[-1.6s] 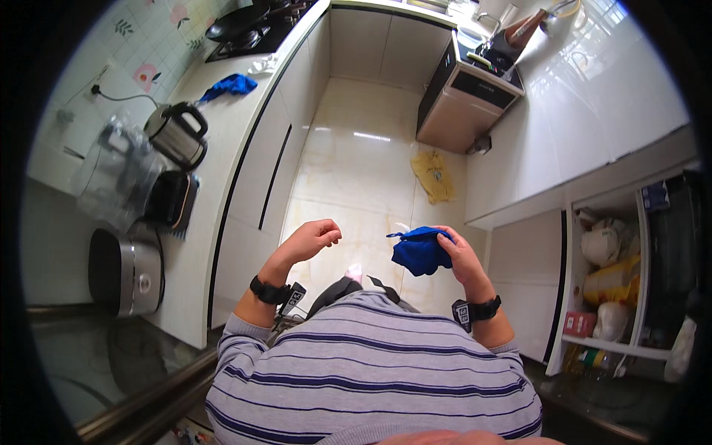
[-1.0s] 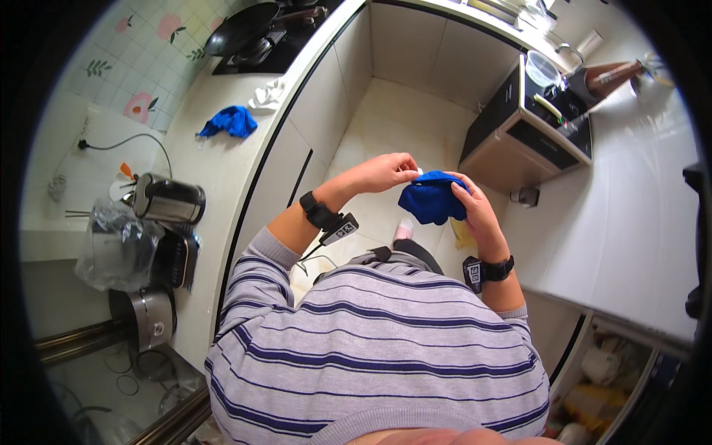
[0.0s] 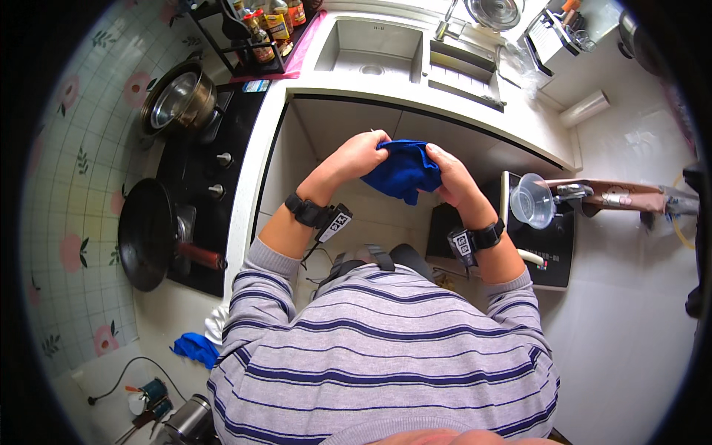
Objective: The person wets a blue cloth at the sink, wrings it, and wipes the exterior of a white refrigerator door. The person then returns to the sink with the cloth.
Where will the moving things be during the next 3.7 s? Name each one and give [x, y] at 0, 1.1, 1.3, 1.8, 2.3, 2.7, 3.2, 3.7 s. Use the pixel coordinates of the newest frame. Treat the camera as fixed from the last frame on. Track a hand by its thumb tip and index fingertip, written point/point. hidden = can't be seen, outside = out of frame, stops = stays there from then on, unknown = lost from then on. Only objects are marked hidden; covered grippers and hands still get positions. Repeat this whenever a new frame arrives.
blue cloth: [403, 170] [404, 32] [404, 35] [396, 34] [396, 42] stops
left hand: [386, 152]/[387, 147] [397, 20]/[397, 22] [403, 25]/[401, 28] [393, 23]/[392, 29] [396, 35]/[395, 39] [392, 35]/[389, 43] stops
right hand: [429, 145]/[415, 150] [414, 25]/[408, 27] [413, 27]/[407, 31] [421, 25]/[414, 27] [429, 33]/[424, 34] [428, 27]/[422, 28] [440, 33]/[436, 35] [461, 44]/[465, 40]

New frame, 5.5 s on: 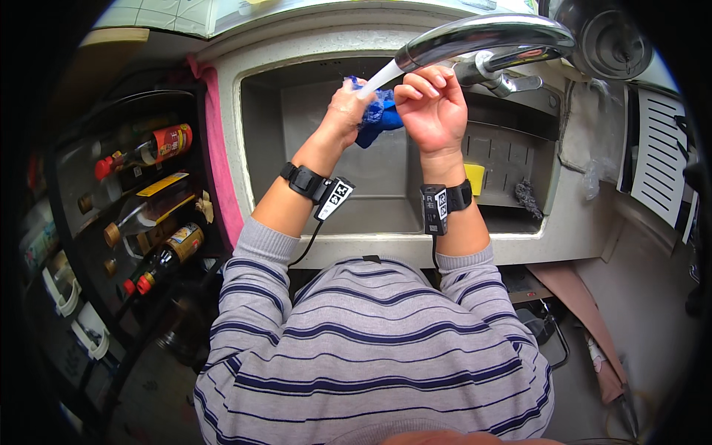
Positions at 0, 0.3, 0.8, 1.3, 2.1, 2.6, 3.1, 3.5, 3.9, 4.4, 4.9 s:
blue cloth: [379, 113] [373, 105] [342, 119] [340, 116] [337, 118] [357, 112] [354, 106] [356, 120] [352, 102] [350, 116] [356, 104]
left hand: [375, 93]/[372, 87] [372, 86]/[377, 80] [342, 89]/[350, 85] [343, 103]/[341, 96] [333, 88]/[342, 90] [336, 92]/[347, 100] [342, 107]/[351, 108] [359, 104]/[370, 104] [307, 89]/[321, 91] [354, 102]/[359, 97] [311, 96]/[326, 97]

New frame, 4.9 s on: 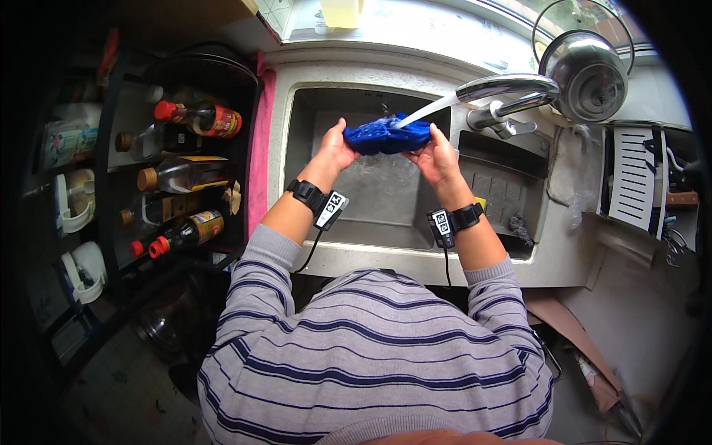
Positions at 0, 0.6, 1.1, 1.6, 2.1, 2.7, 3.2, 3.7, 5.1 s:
blue cloth: [387, 135] [408, 140] [398, 156] [393, 148] [406, 138] [395, 143] [402, 143] [391, 135] [385, 142]
left hand: [348, 121]/[359, 125] [394, 119]/[405, 123] [408, 131]/[403, 134] [386, 123]/[381, 128] [392, 157]/[399, 143] [386, 139]/[372, 135] [401, 163]/[405, 146] [378, 118]/[388, 114] [370, 103]/[384, 110]
right hand: [430, 123]/[416, 124] [421, 131]/[420, 121] [405, 128]/[392, 130] [398, 132]/[396, 134] [423, 122]/[425, 119] [410, 157]/[410, 146] [415, 148]/[406, 140] [398, 156]/[399, 161] [410, 134]/[381, 137]

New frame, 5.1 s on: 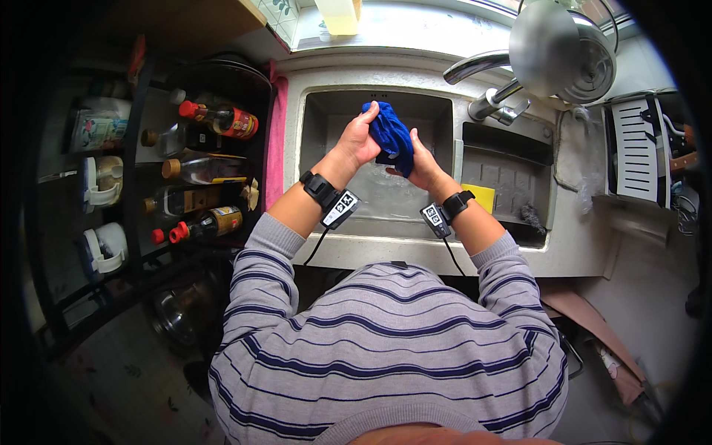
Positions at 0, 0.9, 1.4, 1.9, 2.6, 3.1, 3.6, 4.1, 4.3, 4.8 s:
blue cloth: [392, 137] [417, 146] [410, 153] [405, 159] hidden hidden [399, 157] [402, 138] [383, 115] [347, 140]
left hand: [374, 101]/[387, 106] [399, 165]/[404, 155] [408, 163]/[428, 150] [401, 160]/[401, 153] [398, 175]/[394, 176] [401, 182]/[399, 181] [403, 176]/[399, 172] [388, 123]/[385, 116] [353, 100]/[359, 99] [358, 139]/[357, 128]
right hand: [414, 128]/[388, 134] [410, 158]/[406, 157] [395, 179]/[404, 175] [398, 171]/[405, 172] [407, 171]/[411, 167] [404, 171]/[409, 170] [401, 166]/[402, 152] [415, 128]/[397, 126] [426, 121]/[415, 127] [439, 108]/[433, 109]

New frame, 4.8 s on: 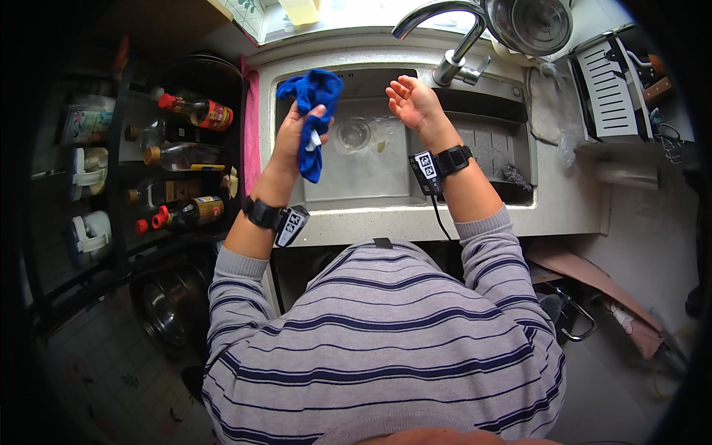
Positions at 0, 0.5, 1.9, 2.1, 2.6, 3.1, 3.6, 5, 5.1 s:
blue cloth: [313, 111] [395, 179] [419, 165] [401, 149] [414, 150] [397, 220] [438, 218] [458, 413] [455, 416]
left hand: [323, 108]/[322, 100] [373, 173]/[369, 181] [415, 194]/[414, 158] [416, 179]/[413, 142] [418, 177]/[413, 157] [395, 212]/[393, 205] [430, 228]/[434, 224] [461, 419]/[461, 419] [456, 423]/[456, 424]
right hand: [402, 77]/[397, 79] [388, 66]/[385, 68] [372, 64]/[369, 66] [370, 63]/[368, 64] [381, 57]/[377, 59] [438, 51]/[427, 51] [496, 116]/[488, 118] [450, 409]/[453, 404] [449, 410]/[452, 404]

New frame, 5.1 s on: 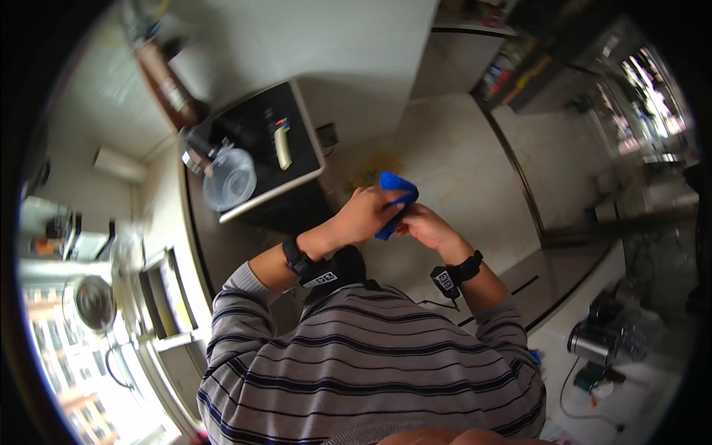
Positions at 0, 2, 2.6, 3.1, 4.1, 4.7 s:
blue cloth: [396, 202] [607, 146] [616, 138] [612, 101] [606, 56] [612, 38]
left hand: [392, 207]/[403, 198] [570, 100]/[569, 103] [587, 90]/[586, 92] [590, 82]/[589, 81] [582, 63]/[583, 55] [592, 71]/[593, 67]
right hand: [397, 213]/[389, 211] [604, 146]/[606, 141] [609, 129]/[612, 128] [607, 97]/[608, 95] [602, 53]/[605, 50] [609, 36]/[613, 32]

